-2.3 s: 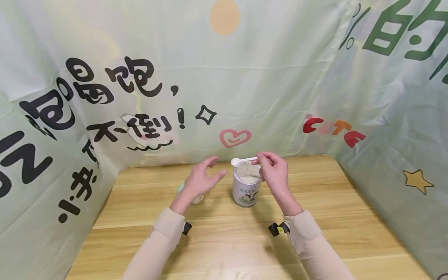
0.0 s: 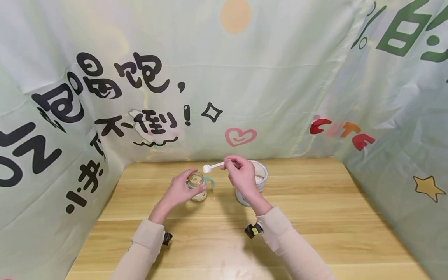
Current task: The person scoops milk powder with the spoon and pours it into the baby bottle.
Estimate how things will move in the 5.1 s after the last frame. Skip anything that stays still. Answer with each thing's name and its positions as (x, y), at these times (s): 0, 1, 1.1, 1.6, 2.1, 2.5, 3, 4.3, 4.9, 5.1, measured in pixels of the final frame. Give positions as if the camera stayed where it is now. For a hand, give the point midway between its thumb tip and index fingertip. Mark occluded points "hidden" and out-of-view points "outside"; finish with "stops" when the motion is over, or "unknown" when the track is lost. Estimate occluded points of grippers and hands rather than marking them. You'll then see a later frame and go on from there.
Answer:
small white plastic measuring spoon: (214, 166) (204, 172) (204, 172) (203, 176) (203, 176) (203, 176) (203, 175) (213, 166) (228, 162) (233, 161)
left hand: (204, 179) (202, 181) (201, 181) (202, 181) (202, 181) (202, 181) (202, 180) (203, 174) (209, 171) (211, 170)
right hand: (228, 161) (214, 167) (213, 168) (211, 170) (212, 173) (213, 174) (215, 175) (228, 162) (244, 158) (249, 157)

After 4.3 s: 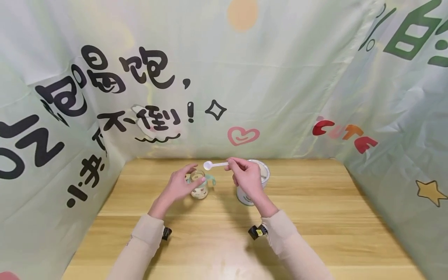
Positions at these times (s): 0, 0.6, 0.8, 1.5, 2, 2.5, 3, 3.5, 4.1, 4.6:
small white plastic measuring spoon: (216, 165) (231, 161) (236, 160) (248, 160) (255, 162) (260, 164) (263, 165) (261, 168) (258, 170) (255, 170)
left hand: (205, 172) (211, 169) (214, 169) (224, 168) (234, 169) (243, 171) (250, 173) stops
right hand: (231, 161) (248, 157) (253, 156) (265, 156) (272, 158) (277, 160) (280, 161) (274, 166) (269, 167) (264, 168)

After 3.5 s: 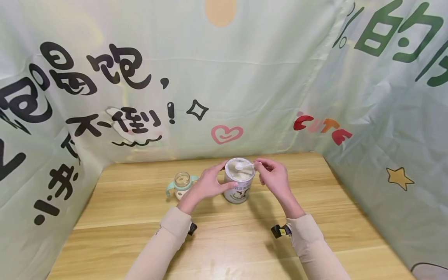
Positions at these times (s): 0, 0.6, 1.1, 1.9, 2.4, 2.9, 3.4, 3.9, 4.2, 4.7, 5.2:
small white plastic measuring spoon: (246, 166) (243, 168) (240, 168) (241, 174) (243, 175) (244, 173) (245, 170) (244, 170) (244, 168) (244, 163) (240, 160)
right hand: (259, 163) (254, 164) (249, 165) (247, 172) (247, 172) (249, 168) (253, 164) (258, 163) (260, 162) (262, 160) (259, 157)

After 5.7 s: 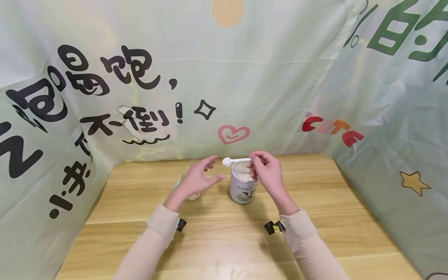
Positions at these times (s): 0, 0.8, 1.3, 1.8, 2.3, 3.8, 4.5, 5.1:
small white plastic measuring spoon: (235, 160) (221, 163) (212, 165) (201, 170) (198, 173) (196, 176) stops
left hand: (225, 167) (207, 168) (198, 173) (195, 178) stops
right hand: (254, 158) (239, 159) (229, 162) (215, 167) (211, 170) (210, 177) stops

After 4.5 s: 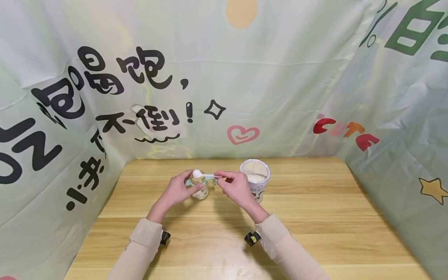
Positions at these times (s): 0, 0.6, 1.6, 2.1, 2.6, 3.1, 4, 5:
small white plastic measuring spoon: (204, 176) (206, 176) (215, 166) (229, 161) (241, 159) (254, 160) (261, 164) (260, 171)
left hand: (203, 178) (204, 179) (206, 174) (214, 170) (221, 169) (233, 170) (246, 173) (251, 173)
right hand: (220, 178) (220, 178) (232, 163) (246, 158) (260, 157) (273, 158) (281, 162) (277, 168)

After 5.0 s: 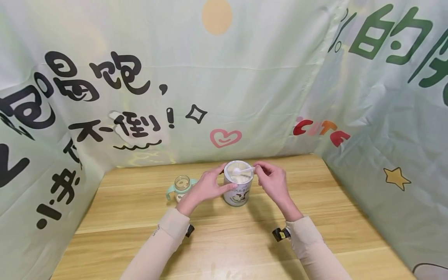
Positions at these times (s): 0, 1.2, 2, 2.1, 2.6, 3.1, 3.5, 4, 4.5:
right hand: (259, 167) (246, 176) (245, 175) (245, 175) (248, 172) (253, 169) (255, 165) stops

